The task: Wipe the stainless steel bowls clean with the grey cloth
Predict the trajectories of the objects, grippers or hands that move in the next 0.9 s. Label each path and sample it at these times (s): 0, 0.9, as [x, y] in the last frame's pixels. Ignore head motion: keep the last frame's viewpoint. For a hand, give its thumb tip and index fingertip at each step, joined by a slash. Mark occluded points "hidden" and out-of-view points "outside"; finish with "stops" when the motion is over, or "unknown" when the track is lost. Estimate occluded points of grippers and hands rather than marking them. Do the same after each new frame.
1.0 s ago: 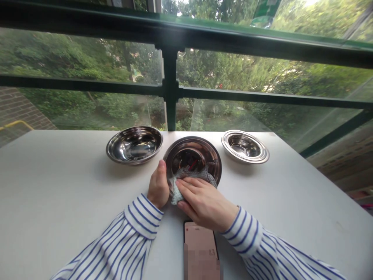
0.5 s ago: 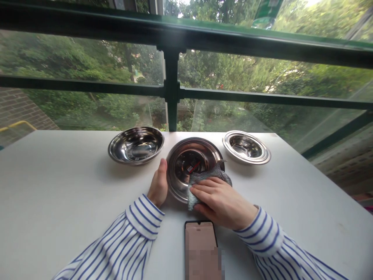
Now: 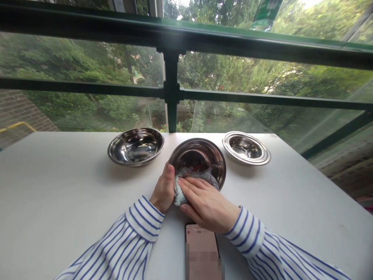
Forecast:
grey cloth: [194, 186] [208, 188]
right hand: [183, 208]/[177, 185] [194, 205]/[188, 192]

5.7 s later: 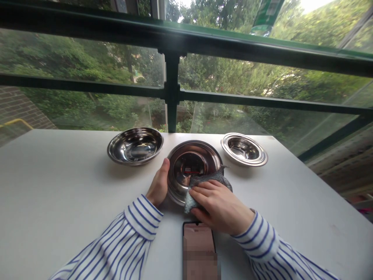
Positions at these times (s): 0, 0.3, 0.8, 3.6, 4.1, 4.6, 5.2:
right hand: [193, 210]/[188, 197] [188, 206]/[183, 192] [191, 206]/[188, 198] [188, 213]/[181, 194] [187, 210]/[182, 190] [191, 208]/[188, 192] [191, 210]/[184, 192]

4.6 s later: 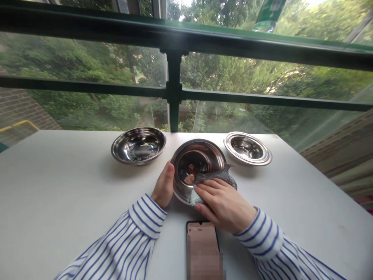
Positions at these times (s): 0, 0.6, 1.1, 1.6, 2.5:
grey cloth: [211, 186] [206, 190] [210, 187] [204, 190] [194, 190]
right hand: [194, 207]/[191, 191] [194, 209]/[187, 191] [196, 208]/[193, 195] [193, 208]/[187, 193] [185, 210]/[179, 187]

